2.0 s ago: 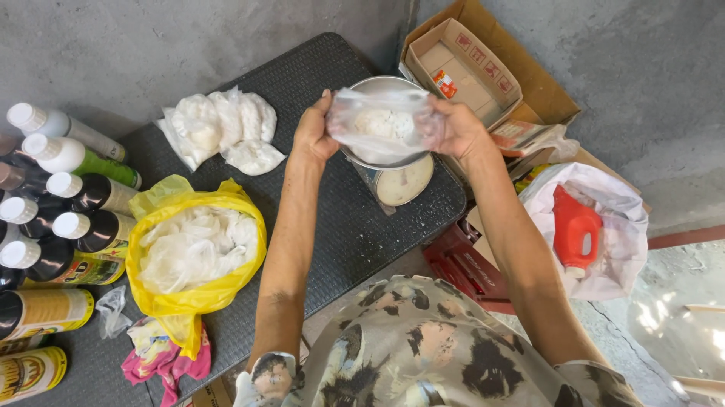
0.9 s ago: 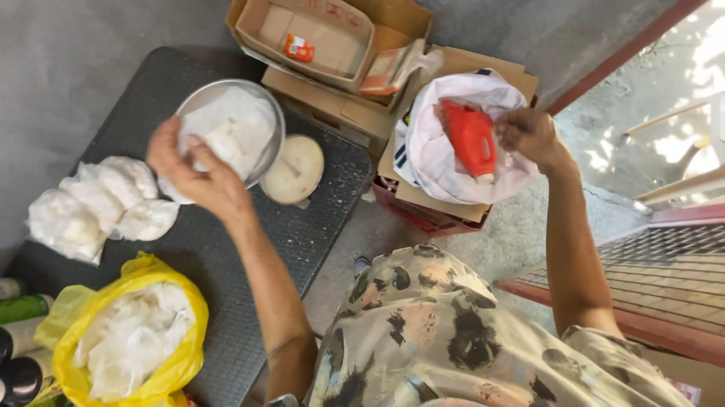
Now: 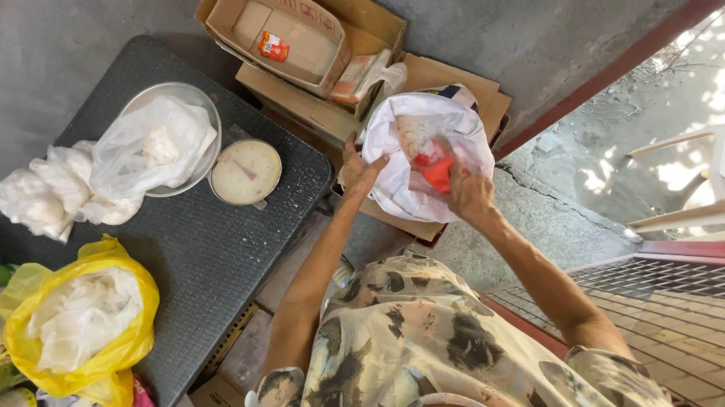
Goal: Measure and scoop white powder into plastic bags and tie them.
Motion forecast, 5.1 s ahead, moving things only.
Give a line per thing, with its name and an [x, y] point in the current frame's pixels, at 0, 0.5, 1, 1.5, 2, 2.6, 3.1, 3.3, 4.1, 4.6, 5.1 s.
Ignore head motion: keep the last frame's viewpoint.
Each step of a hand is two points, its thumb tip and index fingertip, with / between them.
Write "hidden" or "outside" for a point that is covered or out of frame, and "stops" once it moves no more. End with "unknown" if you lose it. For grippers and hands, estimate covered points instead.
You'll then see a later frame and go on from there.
red plastic scoop: [435, 168] [417, 132] [427, 155] [426, 152] [439, 164] [442, 141] [345, 115] [246, 132] [107, 160] [89, 139] [106, 137]
open translucent plastic bag of powder: [153, 147] [153, 147] [153, 147] [153, 147] [153, 147] [153, 147] [153, 147] [153, 147] [136, 160] [134, 154] [119, 150]
white sack of powder: [426, 156] [436, 152] [429, 155] [438, 154] [431, 154] [418, 152] [404, 163] stops
left hand: [387, 158]/[352, 133] [396, 152]/[392, 127] [376, 151]/[363, 135] [411, 155]/[405, 141] [377, 153]/[365, 139] [368, 171]/[350, 159] [262, 205]/[266, 193] [112, 240]/[110, 231] [89, 171]/[96, 166] [89, 168]/[92, 155] [87, 164]/[86, 150]
right hand: [439, 199]/[458, 171] [407, 153]/[429, 128] [434, 173]/[446, 155] [425, 170]/[435, 155] [447, 185]/[460, 169] [465, 162]/[481, 157] [383, 124]/[396, 114] [288, 130]/[296, 120] [124, 156]/[112, 134] [114, 135]/[86, 122] [135, 140]/[101, 120]

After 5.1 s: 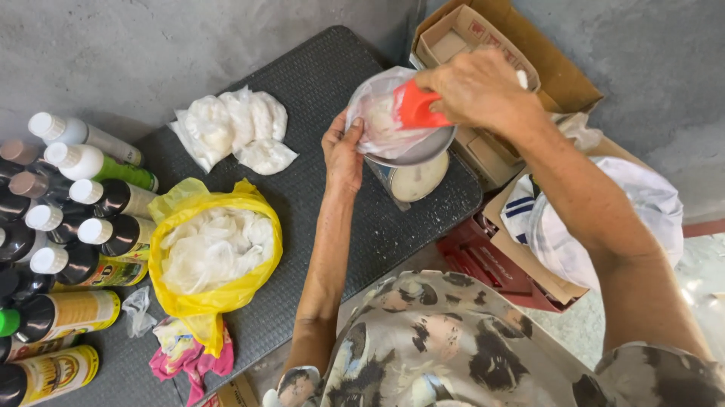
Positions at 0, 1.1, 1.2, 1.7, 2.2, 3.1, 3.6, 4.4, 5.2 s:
red plastic scoop: [419, 105] [696, 215] [696, 236] [646, 249] [637, 255] [660, 247] [701, 211] [503, 135] [407, 101]
white sack of powder: [600, 222] [600, 222] [600, 222] [625, 225] [633, 235] [608, 224] [603, 222] stops
left hand: [359, 118]/[360, 106] [478, 185]/[474, 165] [514, 195]/[512, 176] [565, 256]/[554, 224] [571, 267]/[571, 242] [549, 252]/[538, 235] [615, 233]/[616, 222] [379, 187]/[362, 174] [352, 132]/[342, 118]
right hand: [438, 116]/[420, 88] outside [717, 257]/outside [659, 263]/[674, 248] [650, 272]/[656, 255] [678, 269]/[697, 258] outside [534, 139]/[549, 114] [436, 91]/[428, 93]

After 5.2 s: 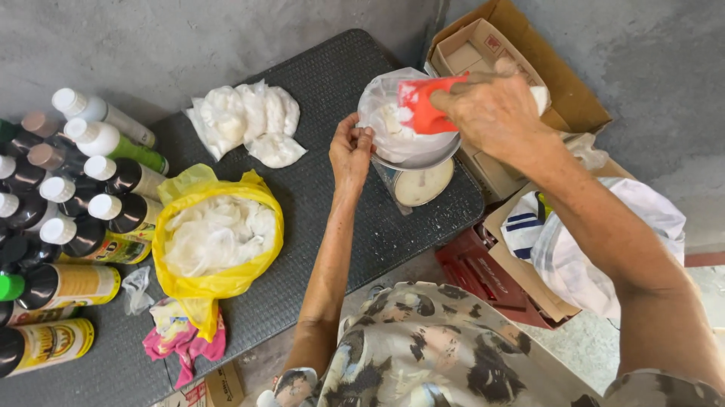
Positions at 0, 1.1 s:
red plastic scoop: [431, 104] [664, 253]
left hand: [369, 129]/[360, 114] [483, 210]/[486, 195]
right hand: [461, 97]/[453, 99] [697, 263]/[713, 253]

